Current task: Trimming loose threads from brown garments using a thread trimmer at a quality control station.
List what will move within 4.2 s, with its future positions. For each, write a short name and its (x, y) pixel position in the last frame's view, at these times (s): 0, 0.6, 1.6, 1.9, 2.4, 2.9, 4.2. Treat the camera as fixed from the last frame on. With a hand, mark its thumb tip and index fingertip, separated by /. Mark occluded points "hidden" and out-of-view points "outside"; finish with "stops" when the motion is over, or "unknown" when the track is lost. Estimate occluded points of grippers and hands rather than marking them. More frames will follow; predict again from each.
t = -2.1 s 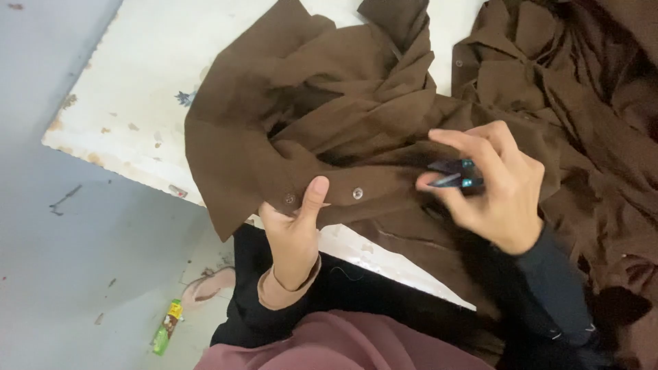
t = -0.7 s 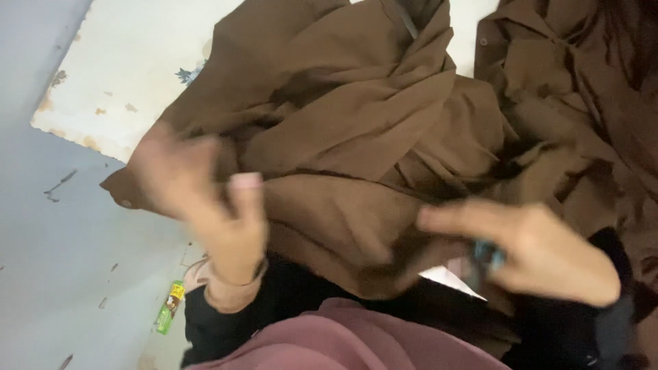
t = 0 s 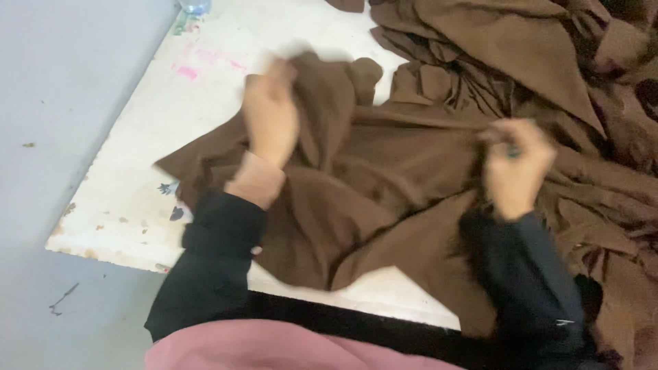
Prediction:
black and teal thread trimmer: (512, 152) hidden (522, 252) (448, 168) (439, 123) (450, 122) (425, 162)
brown long-sleeved shirt: (375, 185) (392, 209) (392, 209) (373, 163) (380, 134) (377, 118) (371, 106)
left hand: (278, 76)/(292, 67) (121, 166)/(81, 144) (266, 209)/(244, 174) (292, 145)/(281, 119) (337, 129)/(328, 110) (145, 117)/(158, 97) (335, 158)/(331, 150)
right hand: (502, 145)/(486, 132) (575, 208)/(557, 190) (488, 253)/(459, 214) (443, 169)/(439, 148) (436, 122)/(433, 106) (438, 123)/(436, 110) (391, 156)/(397, 147)

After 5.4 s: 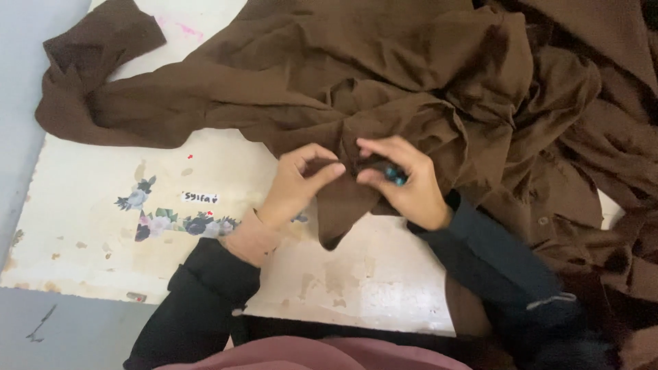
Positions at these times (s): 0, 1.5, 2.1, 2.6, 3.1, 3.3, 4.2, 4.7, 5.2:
black and teal thread trimmer: (394, 175) (397, 187) (387, 193) (403, 188) (482, 196) (484, 208) (553, 193) (558, 213) (495, 235)
brown long-sleeved shirt: (375, 87) (376, 92) (371, 99) (364, 106) (331, 123) (340, 124) (337, 113) (389, 113) (398, 120)
left hand: (345, 164)/(341, 161) (314, 173)/(298, 166) (339, 224)/(333, 185) (244, 150)/(241, 166) (108, 132)/(126, 162) (145, 118)/(150, 139) (244, 205)/(267, 216) (218, 138)/(245, 161) (305, 152)/(283, 110)
right hand: (355, 176)/(356, 146) (372, 170)/(368, 169) (349, 204)/(344, 176) (369, 178)/(368, 178) (430, 195)/(433, 206) (433, 209)/(438, 223) (559, 170)/(543, 155) (522, 203)/(513, 214) (460, 232)/(457, 233)

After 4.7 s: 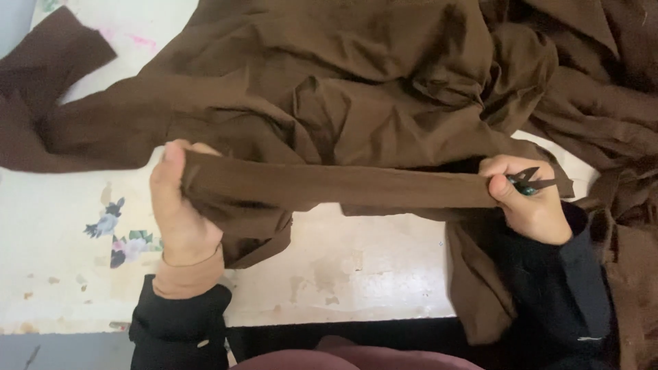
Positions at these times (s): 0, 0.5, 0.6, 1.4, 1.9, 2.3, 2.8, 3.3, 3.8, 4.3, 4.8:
black and teal thread trimmer: (526, 183) (470, 212) (460, 222) (494, 199) (503, 195) (545, 188) (577, 187) (512, 201) (439, 233) (461, 198) (474, 192)
brown long-sleeved shirt: (350, 103) (363, 110) (380, 109) (367, 112) (352, 113) (372, 104) (368, 101) (370, 107) (365, 116) (352, 115) (342, 118)
left hand: (173, 149)/(207, 169) (267, 153)/(239, 112) (359, 211)/(354, 150) (159, 129)/(148, 158) (162, 144)/(149, 161) (276, 259)/(233, 260) (236, 203)/(248, 184) (232, 130)/(218, 128) (345, 209)/(354, 182) (197, 162)/(206, 152) (126, 153)/(128, 141)
right hand: (492, 177)/(485, 189) (437, 214)/(435, 215) (423, 223)/(422, 229) (454, 210)/(457, 208) (457, 204)/(464, 195) (539, 175)/(528, 151) (565, 148)/(553, 133) (474, 198)/(464, 203) (399, 245)/(405, 241) (423, 194)/(420, 185) (443, 195)/(443, 202)

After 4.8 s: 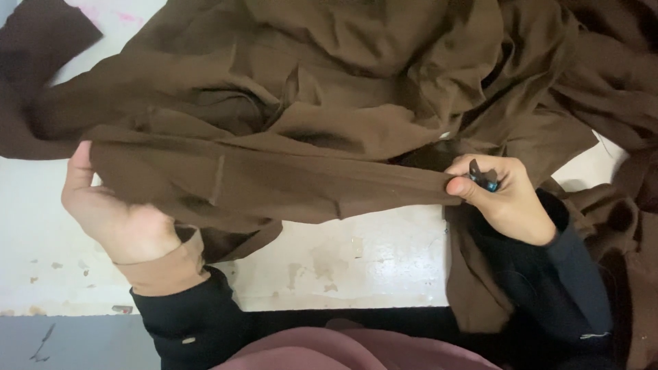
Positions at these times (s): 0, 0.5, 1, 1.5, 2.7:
black and teal thread trimmer: (483, 179) (446, 221) (448, 207) (438, 205) (449, 176)
brown long-sleeved shirt: (334, 98) (343, 104) (349, 99) (346, 98) (299, 77)
left hand: (98, 141)/(101, 129) (404, 232)/(409, 204) (336, 172)/(343, 183) (320, 179)/(303, 183) (254, 163)/(192, 92)
right hand: (448, 182)/(448, 189) (404, 233)/(401, 220) (406, 206)/(408, 213) (402, 209)/(403, 202) (425, 163)/(423, 134)

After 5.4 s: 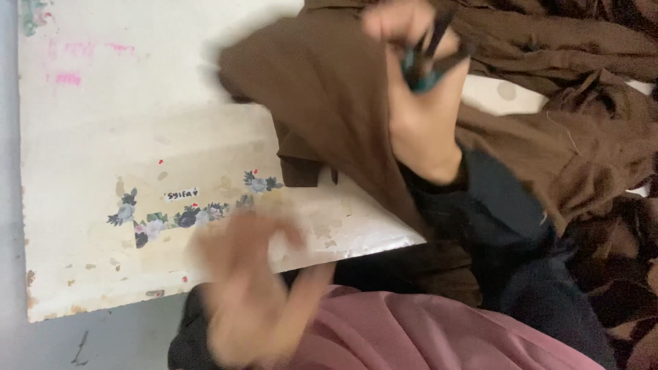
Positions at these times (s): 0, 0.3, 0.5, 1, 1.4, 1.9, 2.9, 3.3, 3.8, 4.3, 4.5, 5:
black and teal thread trimmer: (426, 62) (346, 53) (513, 94) (382, 213) (341, 54) (357, 70) (392, 107) (395, 124) (400, 153) (374, 158) (374, 137) (381, 81)
brown long-sleeved shirt: (355, 123) (268, 128) (313, 92) (288, 118) (263, 69) (286, 70) (196, 27) (239, 34) (230, 56) (208, 41) (217, 52) (199, 51)
left hand: (349, 249)/(309, 222) (327, 145)/(322, 128) (156, 76)/(153, 67) (285, 170)/(227, 117) (243, 78)/(210, 51) (354, 175)/(349, 131) (154, 188)/(98, 163) (232, 216)/(239, 199) (299, 30)/(295, 47) (244, 38)/(212, 26) (282, 151)/(250, 111) (257, 92)/(241, 64)
right hand: (391, 41)/(383, 42) (265, 39)/(251, 43) (436, 84)/(434, 40) (373, 223)/(362, 189) (336, 56)/(341, 34) (341, 33)/(351, 16) (393, 105)/(379, 100) unknown

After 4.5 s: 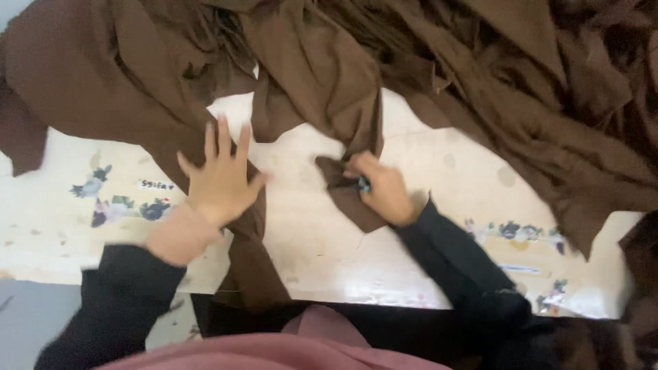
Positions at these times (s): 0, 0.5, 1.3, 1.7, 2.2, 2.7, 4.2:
black and teal thread trimmer: (363, 184) (381, 135) (390, 197) (382, 202) (424, 235) (459, 173) (401, 160)
brown long-sleeved shirt: (231, 62) (211, 57) (283, 105) (284, 113) (286, 107) (284, 93) (205, 31)
left hand: (267, 172)/(247, 125) (258, 110)/(251, 79) (326, 187)/(315, 216) (345, 207)/(338, 210) (322, 206)/(325, 210) (305, 183)/(315, 180) (295, 78)/(312, 92)
right hand: (364, 187)/(351, 170) (359, 121)/(363, 118) (363, 182)/(361, 169) (347, 195)/(348, 186) (393, 229)/(392, 233) (430, 163)/(428, 168) (357, 160)/(366, 113)

